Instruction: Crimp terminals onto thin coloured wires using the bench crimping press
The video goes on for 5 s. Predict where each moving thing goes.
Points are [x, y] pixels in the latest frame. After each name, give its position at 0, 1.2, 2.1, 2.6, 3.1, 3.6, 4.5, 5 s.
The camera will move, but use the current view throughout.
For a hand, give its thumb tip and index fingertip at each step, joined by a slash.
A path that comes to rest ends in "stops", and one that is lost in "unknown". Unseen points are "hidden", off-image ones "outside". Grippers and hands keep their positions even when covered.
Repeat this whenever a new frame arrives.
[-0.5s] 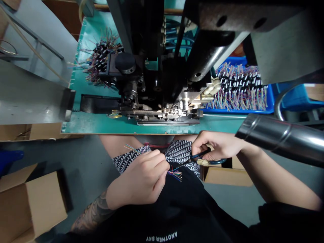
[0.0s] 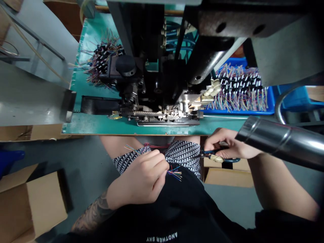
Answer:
black-handled scissors: hidden [206, 163] [213, 158] [221, 136] [228, 117] stops
short black cable with coloured wire ends: [169, 171] [172, 176] [171, 175] [164, 150] [168, 140] [166, 136] [167, 133] [168, 125]
left hand: [165, 170]/[166, 176] [169, 174]/[170, 180] [167, 173]/[169, 178] [160, 151]/[164, 152] [167, 143]/[168, 145] [167, 139]/[169, 144] [167, 135]/[167, 142] [165, 127]/[169, 127]

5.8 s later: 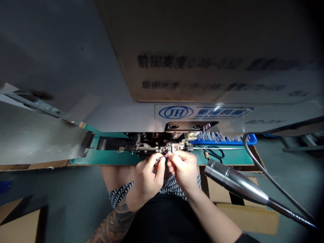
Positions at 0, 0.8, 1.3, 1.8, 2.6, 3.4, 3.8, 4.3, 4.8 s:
short black cable with coloured wire ends: [165, 156] [163, 161] [163, 163] [164, 160] [163, 157] [165, 161] [165, 157] [164, 157] [164, 161]
left hand: [162, 159]/[164, 158] [161, 164]/[163, 163] [165, 167]/[166, 176] [163, 162]/[164, 165] [161, 159]/[163, 157] [163, 162]/[164, 166] [163, 159]/[165, 159] [162, 157]/[164, 156] [162, 162]/[164, 163]
right hand: [168, 150]/[169, 165] [164, 156]/[164, 164] [164, 161]/[164, 167] [166, 156]/[165, 162] [165, 151]/[165, 161] [167, 160]/[165, 164] [168, 152]/[167, 160] [167, 150]/[166, 158] [168, 157]/[165, 159]

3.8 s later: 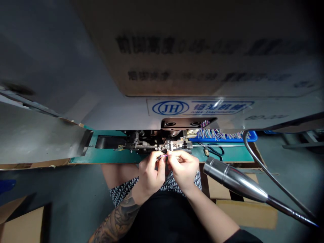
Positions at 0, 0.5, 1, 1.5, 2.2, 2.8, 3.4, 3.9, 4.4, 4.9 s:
short black cable with coloured wire ends: [164, 155] [164, 154] [163, 159] [164, 160] [164, 155] [164, 154] [164, 154] [163, 154] [162, 162] [163, 155]
left hand: [162, 157]/[164, 157] [162, 155]/[163, 154] [162, 160]/[164, 161] [164, 163]/[166, 167] [162, 159]/[165, 159] [163, 155]/[165, 155] [163, 154]/[164, 154] [161, 156]/[163, 156] [167, 164]/[167, 173] [163, 158]/[164, 161]
right hand: [167, 150]/[167, 158] [167, 148]/[166, 156] [167, 155]/[164, 157] [166, 160]/[163, 162] [167, 153]/[164, 155] [168, 149]/[168, 156] [168, 148]/[167, 155] [167, 151]/[165, 155] [162, 160]/[165, 165] [167, 149]/[167, 162]

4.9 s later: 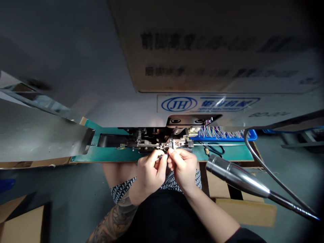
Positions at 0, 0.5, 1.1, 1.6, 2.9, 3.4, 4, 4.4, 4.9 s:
short black cable with coloured wire ends: [165, 154] [163, 153] [166, 161] [158, 159] hidden hidden hidden hidden hidden
short black cable with coloured wire ends: hidden hidden hidden hidden hidden hidden [121, 165] [155, 173] [162, 164]
left hand: [164, 156]/[165, 159] [163, 154]/[164, 157] [163, 163]/[166, 165] [164, 163]/[167, 162] [110, 133]/[108, 132] unknown
right hand: [169, 148]/[168, 160] [168, 146]/[169, 162] [174, 158]/[172, 156] [166, 176]/[168, 177] unknown

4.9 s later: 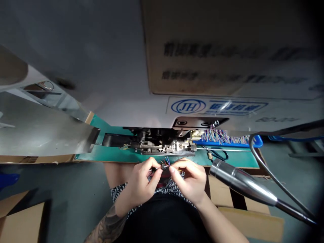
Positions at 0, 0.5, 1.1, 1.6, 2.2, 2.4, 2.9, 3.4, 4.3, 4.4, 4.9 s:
short black cable with coloured wire ends: [165, 166] [165, 162] [164, 157] [165, 162] [165, 161] [164, 161] [165, 159] [165, 157] stops
left hand: [159, 168]/[158, 173] [158, 166]/[158, 169] [158, 160]/[161, 163] [157, 164]/[159, 168] [158, 163]/[160, 168] [158, 162]/[159, 167] [159, 161]/[160, 165] stops
right hand: [171, 167]/[171, 171] [171, 161]/[170, 166] [170, 149]/[171, 160] [169, 160]/[167, 157] [171, 158]/[172, 164] [167, 163]/[169, 166] [172, 158]/[172, 162] [172, 153]/[170, 158] stops

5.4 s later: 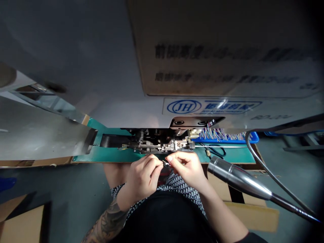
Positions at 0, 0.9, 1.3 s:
short black cable with coloured wire ends: [165, 162] [167, 155] [164, 155]
left hand: [159, 164]/[161, 169] [161, 158]/[164, 160] [158, 158]/[161, 161]
right hand: [167, 157]/[167, 165] [173, 152]/[172, 156] [170, 150]/[170, 157]

